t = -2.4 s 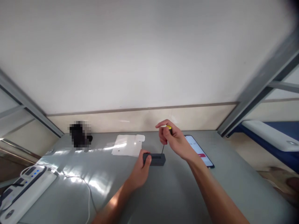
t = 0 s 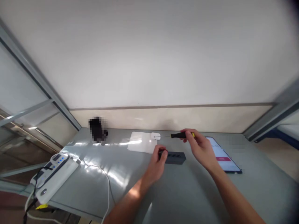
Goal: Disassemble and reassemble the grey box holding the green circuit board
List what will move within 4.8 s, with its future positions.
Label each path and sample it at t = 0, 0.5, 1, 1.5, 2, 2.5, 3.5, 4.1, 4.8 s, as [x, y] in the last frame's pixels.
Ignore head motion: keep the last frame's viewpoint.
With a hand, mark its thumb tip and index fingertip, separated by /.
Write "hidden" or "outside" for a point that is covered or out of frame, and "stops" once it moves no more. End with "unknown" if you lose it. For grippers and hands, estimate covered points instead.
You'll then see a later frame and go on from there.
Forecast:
black and yellow screwdriver: [176, 136] [183, 142] [183, 142] [182, 143] [181, 142] [181, 143] [183, 142] [187, 144] [192, 147]
left hand: [165, 150]/[166, 150] [162, 144]/[161, 149] [161, 144]/[159, 147] [160, 145]/[160, 148] [158, 144]/[159, 148] [158, 144]/[159, 149] [159, 147]/[161, 151] [162, 147]/[163, 151] [170, 153]/[170, 149]
right hand: [184, 132]/[180, 133] [194, 135]/[189, 138] [193, 136]/[187, 139] [192, 136]/[186, 139] [191, 136]/[185, 139] [190, 136]/[186, 140] [191, 137]/[191, 135] [188, 139]/[194, 136] [192, 141]/[198, 139]

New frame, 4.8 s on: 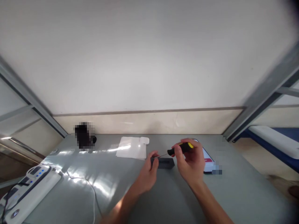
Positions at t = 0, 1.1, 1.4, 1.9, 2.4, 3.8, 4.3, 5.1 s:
black and yellow screwdriver: [175, 151] [175, 152] [172, 152] [167, 149] [152, 141] [158, 144] [156, 144] [154, 146]
left hand: [156, 157]/[158, 153] [160, 158]/[159, 160] [158, 158]/[158, 160] [157, 159]/[158, 162] [159, 158]/[160, 157] [155, 158]/[158, 163] [156, 158]/[159, 160] [155, 159]/[159, 158]
right hand: [175, 145]/[181, 142] [174, 147]/[180, 143] [172, 148]/[177, 143] [171, 147]/[170, 137] [145, 138]/[151, 136] [157, 131]/[159, 139] [155, 131]/[149, 136] [150, 132]/[152, 141]

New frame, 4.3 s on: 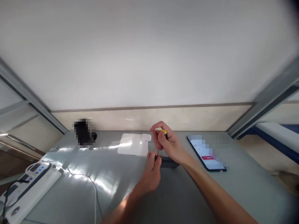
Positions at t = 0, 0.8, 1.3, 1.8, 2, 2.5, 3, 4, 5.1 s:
left hand: [158, 156]/[162, 158] [158, 156]/[161, 155] [158, 156]/[161, 159] [158, 156]/[160, 152] [158, 156]/[161, 154] [158, 155]/[161, 159] [158, 156]/[161, 160] [159, 156]/[162, 157] [158, 156]/[161, 157]
right hand: [159, 128]/[153, 133] [154, 130]/[156, 139] [156, 129]/[156, 136] [156, 128]/[151, 135] [157, 131]/[158, 140] [166, 132]/[166, 142] [165, 125]/[160, 137] [162, 127]/[157, 135] [170, 121]/[158, 137]

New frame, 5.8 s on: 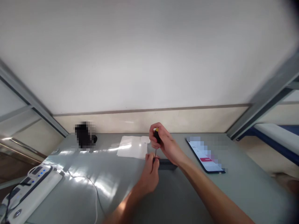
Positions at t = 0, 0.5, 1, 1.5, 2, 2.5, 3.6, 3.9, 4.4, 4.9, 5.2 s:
black and yellow screwdriver: [156, 141] [157, 143] [159, 143] [159, 144] [184, 145] [178, 149] [177, 161] stops
left hand: [155, 158]/[160, 161] [154, 159]/[159, 162] [153, 160]/[158, 162] [153, 161]/[159, 160] [152, 159]/[155, 159] [151, 158]/[154, 163] [145, 159]/[147, 157] [146, 159]/[148, 159] [148, 162]/[147, 163] stops
right hand: [158, 126]/[152, 133] [160, 125]/[152, 135] [160, 126]/[156, 135] [155, 133]/[159, 142] [178, 129]/[177, 127] [170, 148]/[170, 149] [168, 170]/[166, 164] stops

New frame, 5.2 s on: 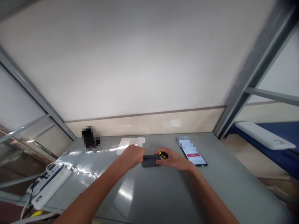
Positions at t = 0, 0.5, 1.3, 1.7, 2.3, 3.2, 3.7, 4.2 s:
black and yellow screwdriver: [164, 155] [164, 154] [163, 155] [163, 156] [166, 152] [170, 142] stops
grey vented box: [151, 161] [152, 161] [151, 161] [152, 161] [158, 157] [154, 167] stops
left hand: [141, 156]/[140, 157] [141, 155]/[140, 157] [140, 159]/[141, 160] [142, 165]/[144, 162] [157, 154]/[156, 149] [160, 158]/[160, 158] stops
right hand: [155, 162]/[156, 159] [155, 161]/[156, 159] [154, 161]/[157, 160] [155, 162]/[157, 160] [158, 156]/[163, 155] [172, 136]/[175, 133] [172, 137]/[175, 133] [170, 138]/[174, 133]

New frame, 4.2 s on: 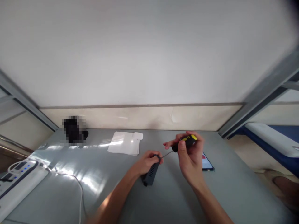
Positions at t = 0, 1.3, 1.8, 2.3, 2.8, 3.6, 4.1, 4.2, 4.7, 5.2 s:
black and yellow screwdriver: [178, 147] [173, 153] [174, 151] [175, 149] [173, 149] [173, 148] [174, 147] [174, 146] [173, 146] [179, 149]
right hand: [181, 141]/[186, 135] [181, 150]/[177, 147] [179, 146]/[180, 147] [181, 142]/[181, 144] [182, 145]/[178, 143] [183, 145]/[178, 141] [184, 142]/[180, 136] [185, 142]/[181, 137] [182, 144]/[180, 133] [187, 142]/[192, 136]

